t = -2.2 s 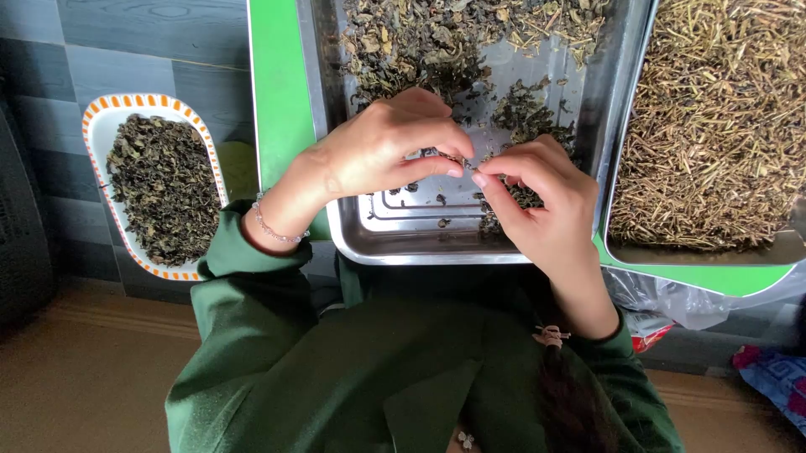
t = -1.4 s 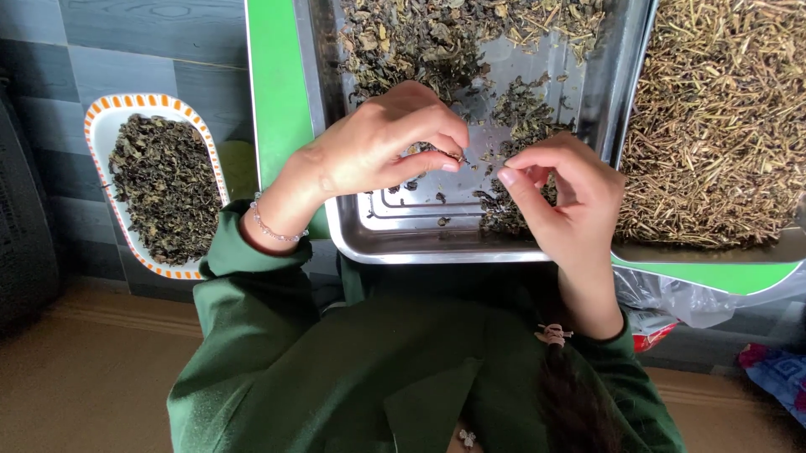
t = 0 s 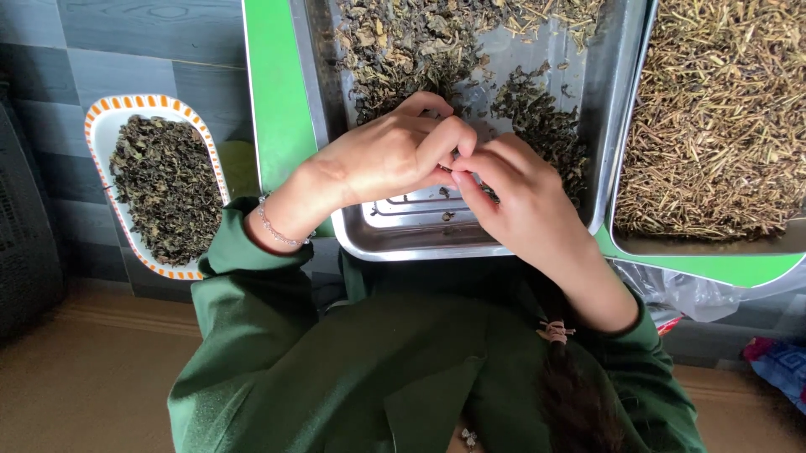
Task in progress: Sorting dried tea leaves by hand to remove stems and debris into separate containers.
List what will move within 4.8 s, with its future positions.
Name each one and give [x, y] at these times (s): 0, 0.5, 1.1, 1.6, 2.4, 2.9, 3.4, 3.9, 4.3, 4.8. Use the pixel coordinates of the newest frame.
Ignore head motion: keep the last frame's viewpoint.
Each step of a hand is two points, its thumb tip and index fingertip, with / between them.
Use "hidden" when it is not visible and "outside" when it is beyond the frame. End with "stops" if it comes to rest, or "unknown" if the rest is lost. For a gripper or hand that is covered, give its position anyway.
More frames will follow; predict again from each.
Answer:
left hand: [465, 175]/[461, 150] [467, 158]/[456, 163] [438, 177]/[427, 175] [416, 167]/[399, 160] [411, 145]/[398, 152] [445, 162]/[430, 163] [454, 174]/[447, 162] [455, 159]/[425, 157] [456, 165]/[430, 161] [476, 155]/[458, 151]
right hand: [459, 172]/[462, 168] [533, 151]/[537, 150] [659, 118]/[662, 125] [476, 180]/[433, 160] [468, 169]/[475, 184] [462, 176]/[467, 155] [464, 168]/[467, 166] [517, 145]/[506, 123] [491, 156]/[497, 157] [499, 157]/[503, 161]

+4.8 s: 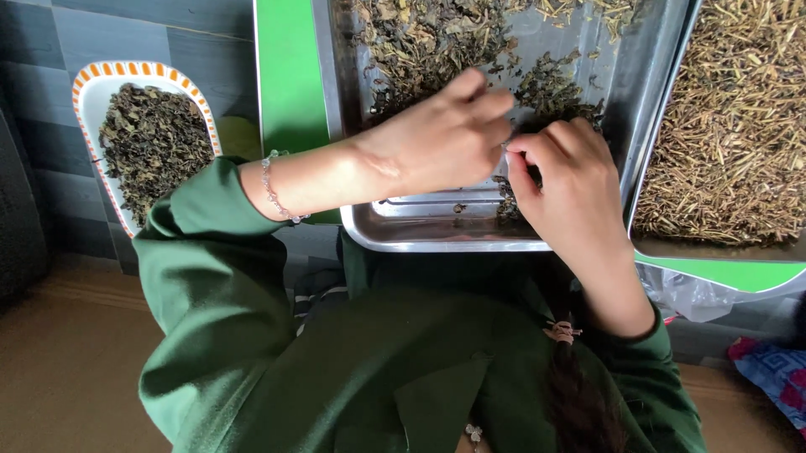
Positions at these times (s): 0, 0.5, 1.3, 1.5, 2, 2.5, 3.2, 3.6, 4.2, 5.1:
left hand: [492, 146]/[473, 141] [471, 143]/[466, 137] [492, 163]/[484, 145] [506, 165]/[486, 147] [475, 165]/[455, 149] [464, 141]/[481, 122] [501, 170]/[495, 155] [413, 130]/[417, 123] [432, 101]/[436, 76] [450, 95]/[449, 71]
right hand: [516, 150]/[521, 154] [522, 153]/[528, 159] [510, 150]/[513, 141] [504, 149]/[508, 149] [739, 124]/[735, 111] [597, 141]/[607, 138] [507, 163]/[521, 167] [722, 130]/[710, 142] [582, 139]/[593, 121] [444, 211]/[439, 141]

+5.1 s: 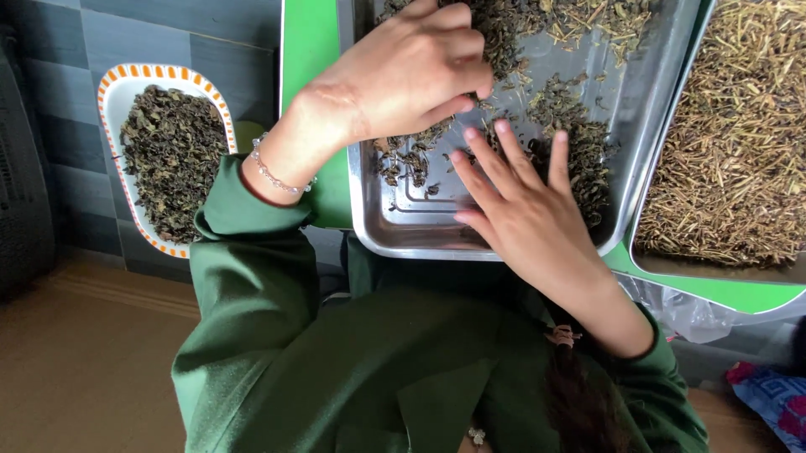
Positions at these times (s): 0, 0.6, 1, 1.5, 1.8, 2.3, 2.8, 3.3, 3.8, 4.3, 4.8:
thin dried tea stem with leaf: hidden hidden hidden hidden hidden hidden hidden hidden hidden [484, 136] [521, 166]
left hand: [468, 109]/[469, 87] [464, 151]/[456, 137] [448, 131]/[452, 128] [442, 108]/[465, 123] [471, 139]/[479, 122] [477, 135]/[459, 132] [460, 121]/[452, 119] [469, 134]/[455, 132] [479, 151]/[462, 142] [471, 137]/[455, 129] [514, 165]/[508, 155]
right hand: [456, 220]/[455, 152] [483, 195]/[493, 141] [503, 178]/[509, 149] [503, 161]/[497, 155] [499, 154]/[509, 160] [498, 154]/[512, 161] [519, 165]/[526, 177] [515, 164]/[500, 151] [514, 162]/[506, 148] [498, 163]/[494, 164] [524, 181]/[524, 178]

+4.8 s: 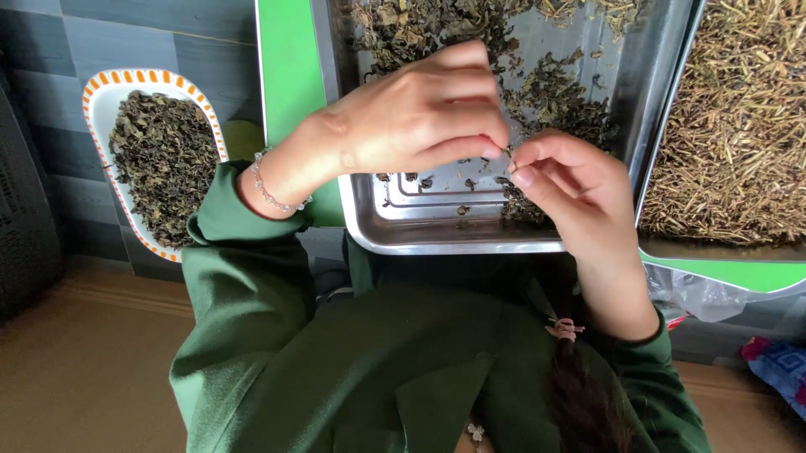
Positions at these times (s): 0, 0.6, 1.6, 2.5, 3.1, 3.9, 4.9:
thin dried tea stem with leaf: [510, 156] [493, 163] hidden hidden hidden hidden hidden
left hand: [499, 157]/[495, 146] [503, 130]/[484, 115] [450, 90]/[456, 80] [471, 99]/[459, 96] [489, 115]/[478, 113] [698, 136]/[728, 138] [440, 110]/[442, 102]
right hand: [516, 170]/[516, 167] [506, 161]/[498, 161] [502, 158]/[468, 139] [496, 138]/[504, 145] [659, 111]/[651, 123] [790, 167]/[799, 157] [465, 179]/[499, 75]

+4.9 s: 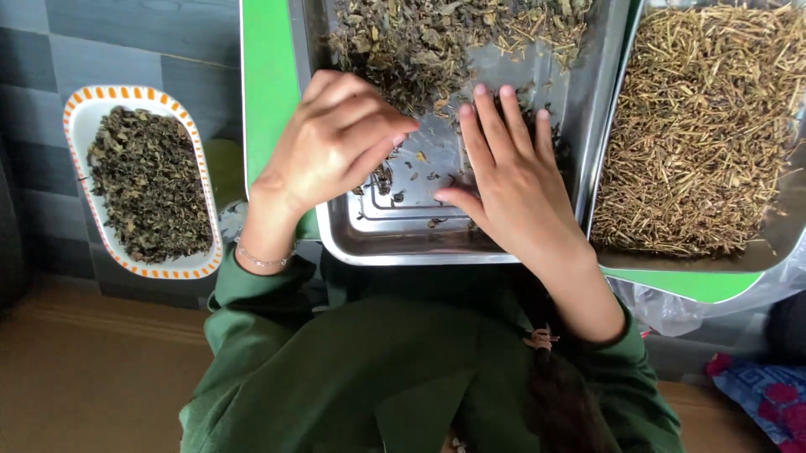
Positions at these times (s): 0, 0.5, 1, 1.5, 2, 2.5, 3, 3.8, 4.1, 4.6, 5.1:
left hand: [411, 135]/[413, 127] [404, 129]/[398, 124] [403, 128]/[398, 128] [403, 132]/[400, 127] [386, 172]/[392, 136] [397, 127]/[398, 114] [401, 129]/[408, 119] [427, 117]/[426, 124] [426, 110]/[419, 122] [448, 205]/[446, 161] [447, 183]/[440, 167]
right hand: [435, 198]/[464, 106] [482, 149]/[500, 127] [500, 130]/[506, 138] [672, 185]/[672, 178] [531, 198]/[565, 183] [385, 234]/[365, 177] [460, 198]/[450, 149] [464, 173]/[466, 159] [462, 166]/[462, 171] [466, 170]/[480, 180] [471, 172]/[483, 182]

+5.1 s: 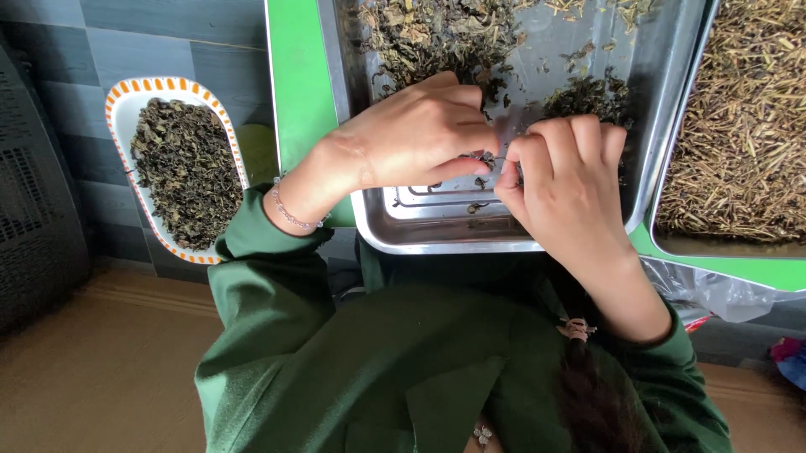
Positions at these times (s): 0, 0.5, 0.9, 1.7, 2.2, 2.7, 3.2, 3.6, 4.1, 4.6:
left hand: [489, 170]/[481, 152] [488, 166]/[483, 157] [494, 178]/[482, 163] [482, 116]/[445, 108] [454, 163]/[461, 148] [452, 120]/[440, 124] [455, 150]/[456, 142] [466, 170]/[449, 164] [433, 162]/[455, 179] [423, 174]/[449, 182]
right hand: [516, 155]/[530, 166] [530, 157]/[542, 162] [516, 157]/[530, 163] [761, 146]/[758, 145] [515, 136]/[493, 137] [527, 125]/[522, 131] [510, 147]/[482, 148] [501, 140]/[495, 136] [517, 148]/[505, 157] [751, 136]/[731, 141]

